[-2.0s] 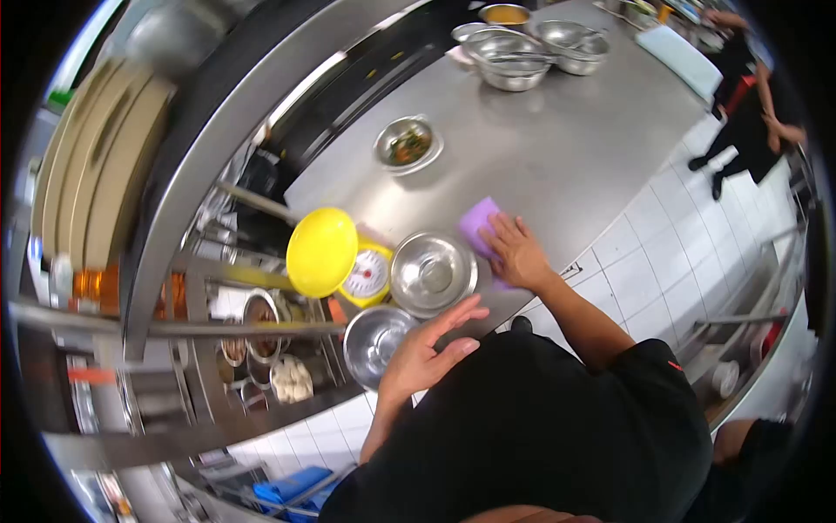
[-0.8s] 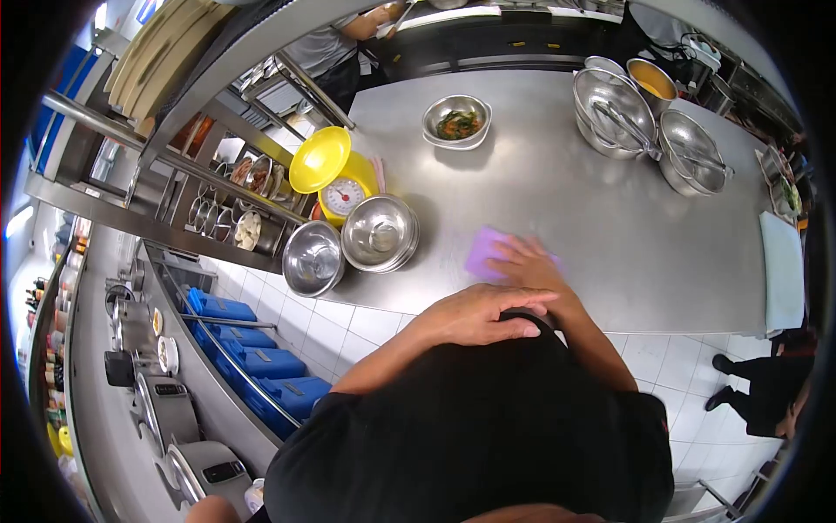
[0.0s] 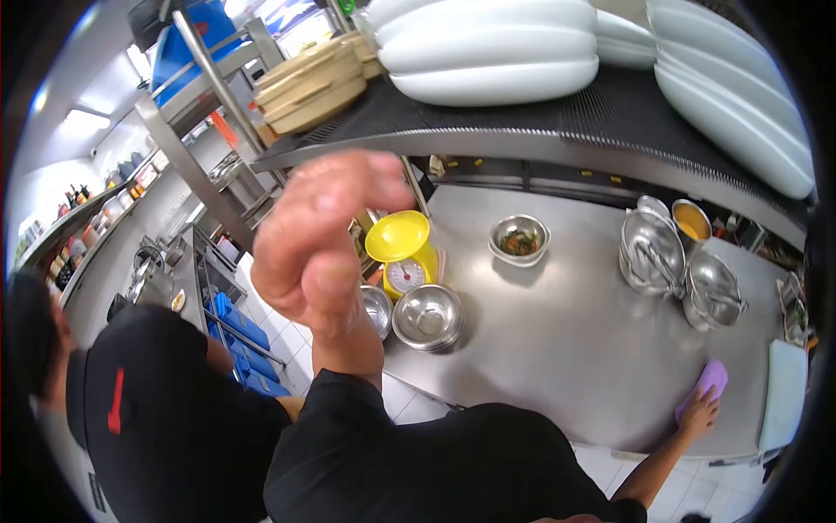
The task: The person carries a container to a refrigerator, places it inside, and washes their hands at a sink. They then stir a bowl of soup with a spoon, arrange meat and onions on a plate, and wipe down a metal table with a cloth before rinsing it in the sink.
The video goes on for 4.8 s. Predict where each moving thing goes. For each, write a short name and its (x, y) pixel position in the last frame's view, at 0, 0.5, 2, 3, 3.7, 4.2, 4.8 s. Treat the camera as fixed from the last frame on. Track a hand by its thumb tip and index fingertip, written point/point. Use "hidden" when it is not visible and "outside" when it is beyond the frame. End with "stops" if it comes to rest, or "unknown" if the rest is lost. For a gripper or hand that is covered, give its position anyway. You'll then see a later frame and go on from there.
left hand: (334, 278)/(335, 188) (387, 111)/(398, 104) (390, 125)/(405, 107) stops

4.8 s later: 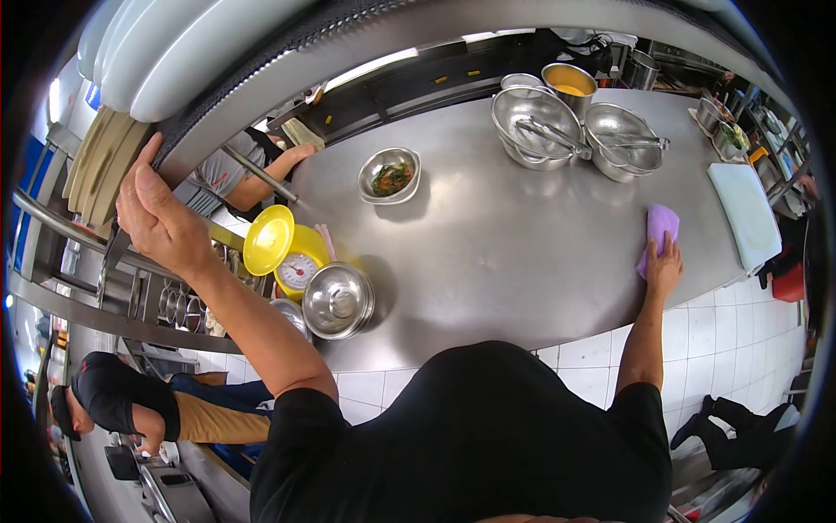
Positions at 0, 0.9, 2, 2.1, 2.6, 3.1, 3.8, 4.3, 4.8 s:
purple cloth: (660, 234) (488, 266) (699, 223) stops
left hand: (141, 169)/(157, 137) (147, 172)/(151, 138) (148, 174)/(148, 139) (148, 179)/(148, 142) (147, 173)/(148, 139) (174, 213)/(150, 180) (463, 331)/(443, 313) (464, 324)/(441, 306) (480, 311)/(450, 305)
right hand: (653, 241)/(669, 231) (587, 325)/(577, 290) (644, 344)/(658, 340) (664, 314)/(680, 307) (632, 280)/(646, 267) (659, 272)/(670, 259) (662, 267)/(671, 252) stops

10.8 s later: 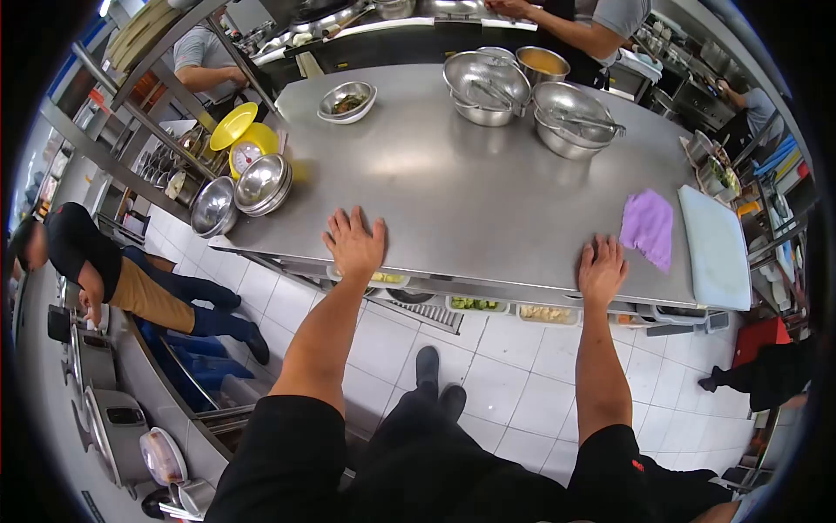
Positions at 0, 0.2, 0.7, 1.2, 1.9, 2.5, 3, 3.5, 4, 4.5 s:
left hand: (379, 222)/(354, 208) (378, 223)/(354, 209) (377, 223)/(353, 209) (378, 224)/(354, 209) (377, 222)/(353, 208) (375, 227)/(355, 210) (254, 259)/(245, 263) (214, 226)/(195, 237) (243, 200)/(269, 207) (279, 245)/(263, 234)
right hand: (590, 247)/(601, 236) (590, 248)/(600, 236) (589, 247)/(599, 236) (589, 247)/(600, 236) (589, 246)/(600, 235) (587, 246)/(600, 234) (588, 243)/(602, 231) (581, 242)/(594, 233) (418, 202)/(420, 189) (381, 207)/(379, 191)

